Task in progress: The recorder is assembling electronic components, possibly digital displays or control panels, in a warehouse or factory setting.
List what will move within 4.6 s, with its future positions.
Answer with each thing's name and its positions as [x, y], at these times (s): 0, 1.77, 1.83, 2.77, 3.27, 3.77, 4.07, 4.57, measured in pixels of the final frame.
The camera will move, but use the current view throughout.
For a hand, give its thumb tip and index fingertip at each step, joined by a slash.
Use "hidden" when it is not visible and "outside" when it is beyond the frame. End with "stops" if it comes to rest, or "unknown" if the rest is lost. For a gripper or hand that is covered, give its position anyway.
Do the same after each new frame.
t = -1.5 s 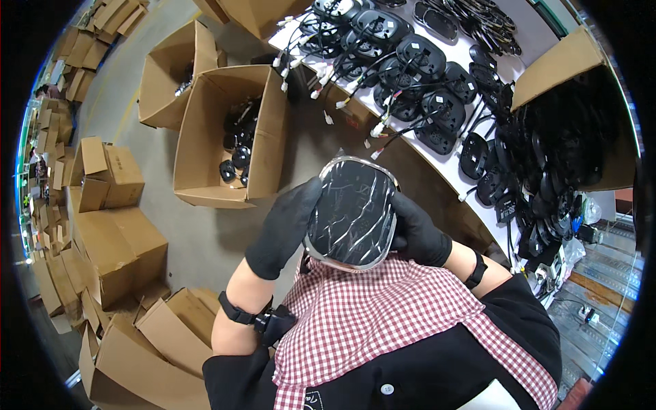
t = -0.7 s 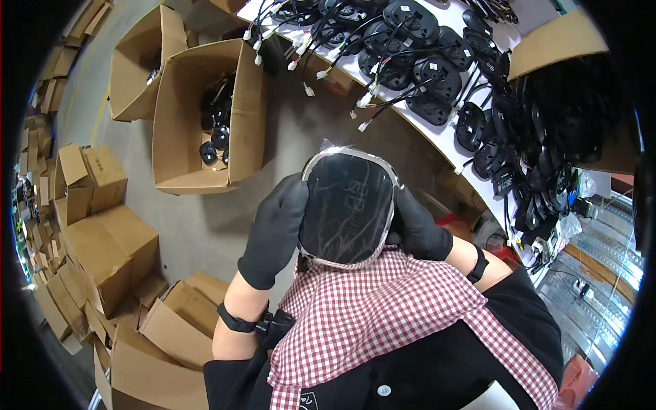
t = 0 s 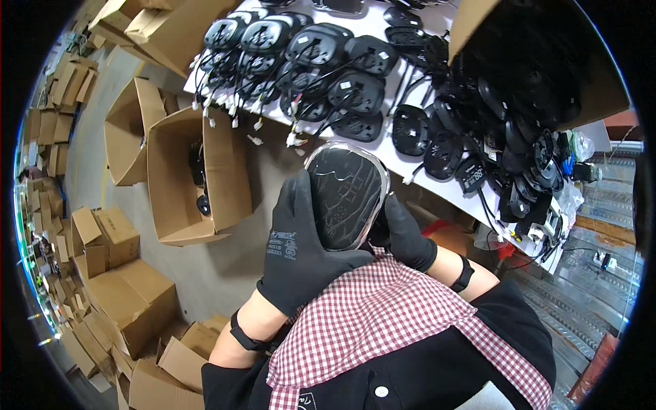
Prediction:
clear cover with chrome rim: [345, 197] [559, 210] [570, 223] hidden hidden hidden hidden hidden
black digital display unit with cable: [351, 201] [504, 244] [505, 253] [497, 276] [507, 186] [443, 153] [442, 159] [438, 136]
clear cover with chrome rim: [344, 4] [344, 4] [344, 4] [344, 4] [344, 4] [344, 4] [344, 7] outside
left hand: [358, 249]/[304, 171] [545, 220]/[552, 212] [558, 231]/[564, 229] [555, 241]/[551, 245] [397, 79]/[400, 77] [322, 10]/[317, 4] [325, 10]/[320, 10] [281, 20]/[284, 19]
right hand: [387, 192]/[351, 192] [502, 260]/[500, 247] [505, 269]/[503, 257] [494, 291]/[492, 283] [516, 200]/[507, 190] [447, 171]/[446, 165] [436, 183]/[438, 180] [455, 149]/[441, 140]

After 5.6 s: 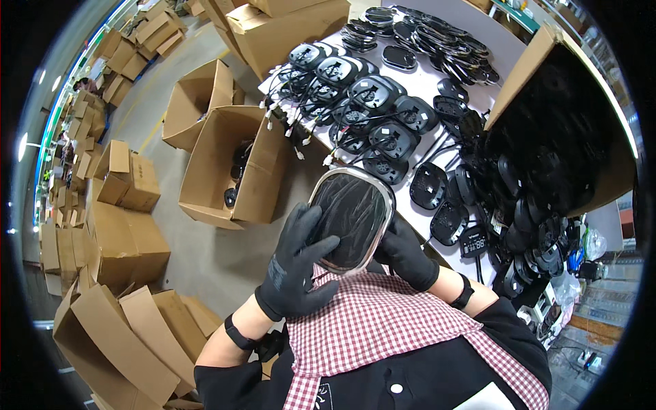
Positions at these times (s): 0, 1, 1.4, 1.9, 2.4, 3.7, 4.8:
black digital display unit with cable: [360, 225] [364, 181] [371, 181] [388, 199] [377, 188] [440, 265] [408, 238]
clear cover with chrome rim: [350, 220] [295, 140] [307, 136] [313, 150] [319, 156] [440, 195] [441, 198]
left hand: [330, 277]/[335, 240] [251, 144]/[291, 140] [256, 145]/[300, 141] [252, 160]/[302, 149] [281, 166]/[312, 158] [435, 219]/[440, 183] [400, 232]/[413, 208]
right hand: [370, 229]/[359, 221] [381, 189]/[373, 189] [386, 192]/[379, 188] [409, 213]/[398, 201] [393, 198]/[381, 201] [431, 284]/[452, 264] [426, 252]/[410, 241]

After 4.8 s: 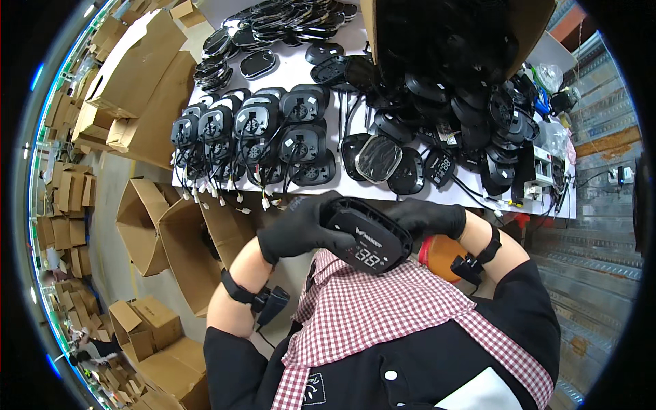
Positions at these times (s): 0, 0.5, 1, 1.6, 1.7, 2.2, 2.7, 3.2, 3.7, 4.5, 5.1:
black digital display unit with cable: [366, 235] [371, 232] [401, 222] [448, 208] [451, 208] [449, 170] [340, 204] [321, 200] [337, 181] [338, 200] [327, 212]
clear cover with chrome rim: [378, 159] [378, 159] [378, 159] [375, 153] [370, 146] [371, 189] [298, 210] [287, 193] [303, 192] [319, 198] [324, 212]
left hand: [352, 242]/[351, 207] [364, 239]/[360, 201] [394, 208]/[391, 187] [381, 172]/[364, 138] [378, 160]/[366, 140] [348, 187]/[354, 170] [296, 208]/[299, 173] [284, 222]/[304, 186] [335, 221]/[278, 171] [349, 230]/[295, 178] [297, 210]/[290, 191]
right hand: [392, 232]/[373, 231] [387, 254]/[364, 213] [414, 240]/[404, 219] [451, 224]/[442, 221] [453, 225]/[444, 217] [461, 190]/[443, 165] [360, 212]/[335, 203] [340, 210]/[322, 210] [338, 209]/[334, 193] [337, 230]/[321, 205] [350, 207]/[340, 223]

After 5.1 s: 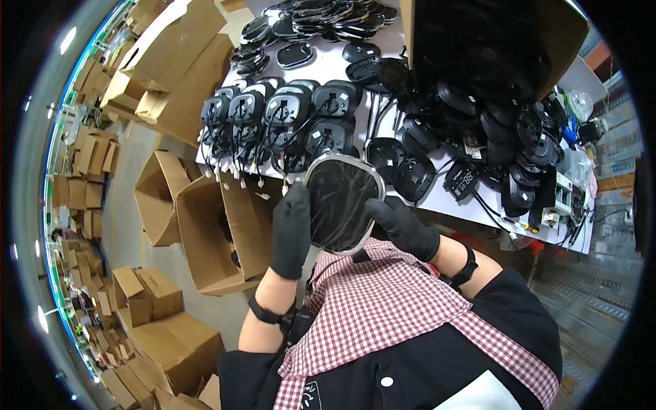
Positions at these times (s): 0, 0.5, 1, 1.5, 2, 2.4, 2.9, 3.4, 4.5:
black digital display unit with cable: [344, 205] [319, 202] [292, 194] [300, 188] [334, 120] stops
clear cover with chrome rim: [341, 204] [322, 213] hidden hidden hidden hidden hidden hidden hidden
left hand: [315, 198]/[311, 179] [293, 194]/[314, 184] [271, 203]/[282, 167] [287, 186]/[296, 173] [317, 155]/[323, 154] [304, 160]/[304, 160] [297, 161]/[297, 141] [308, 140]/[308, 117] [314, 125]/[311, 120]
right hand: [367, 203]/[356, 219] [342, 231]/[340, 194] [319, 182]/[323, 160] [318, 195]/[332, 175] [349, 120]/[354, 113] [342, 121]/[355, 111] [373, 139]/[382, 133] [473, 211]/[472, 212] [537, 120]/[537, 122]

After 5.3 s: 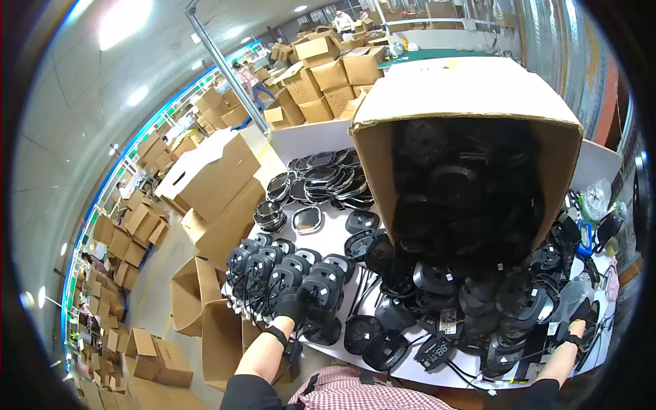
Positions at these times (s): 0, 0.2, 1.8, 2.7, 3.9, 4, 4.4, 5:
left hand: [306, 298]/[306, 293] [306, 296]/[305, 292] [287, 321]/[289, 315] [293, 309]/[305, 315] [307, 317]/[311, 318] [317, 310]/[312, 301] [318, 306]/[313, 296] [316, 304]/[314, 297]
right hand: [575, 262]/[574, 261] [582, 270]/[580, 269] [299, 308]/[299, 318] [295, 314]/[299, 306] [307, 318]/[310, 316] [325, 305]/[336, 301] [325, 301]/[334, 296] [322, 298]/[332, 296]

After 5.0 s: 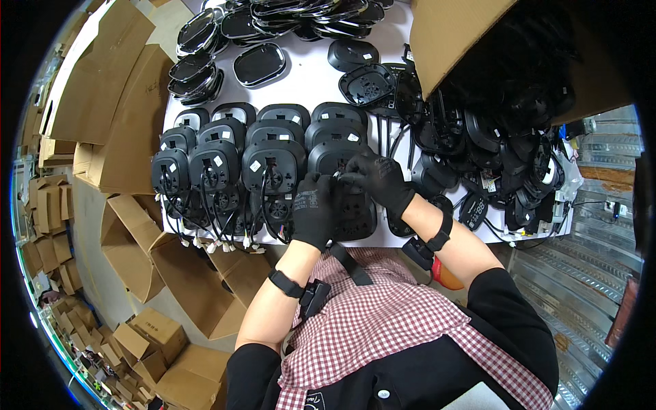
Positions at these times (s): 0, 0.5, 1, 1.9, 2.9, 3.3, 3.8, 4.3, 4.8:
left hand: [338, 190]/[329, 181] [343, 188]/[332, 179] [338, 180]/[331, 172] [336, 212]/[324, 198] [274, 189]/[260, 183] [271, 186]/[263, 182] [269, 187]/[265, 181] [265, 190]/[258, 182] [258, 204]/[250, 193]
right hand: [343, 177]/[351, 169] [346, 178]/[344, 168] [353, 180]/[348, 170] [355, 171]/[319, 181] [283, 177]/[289, 168] [281, 172]/[286, 161] [279, 176]/[283, 163] [280, 166]/[275, 166] [255, 186]/[244, 186]

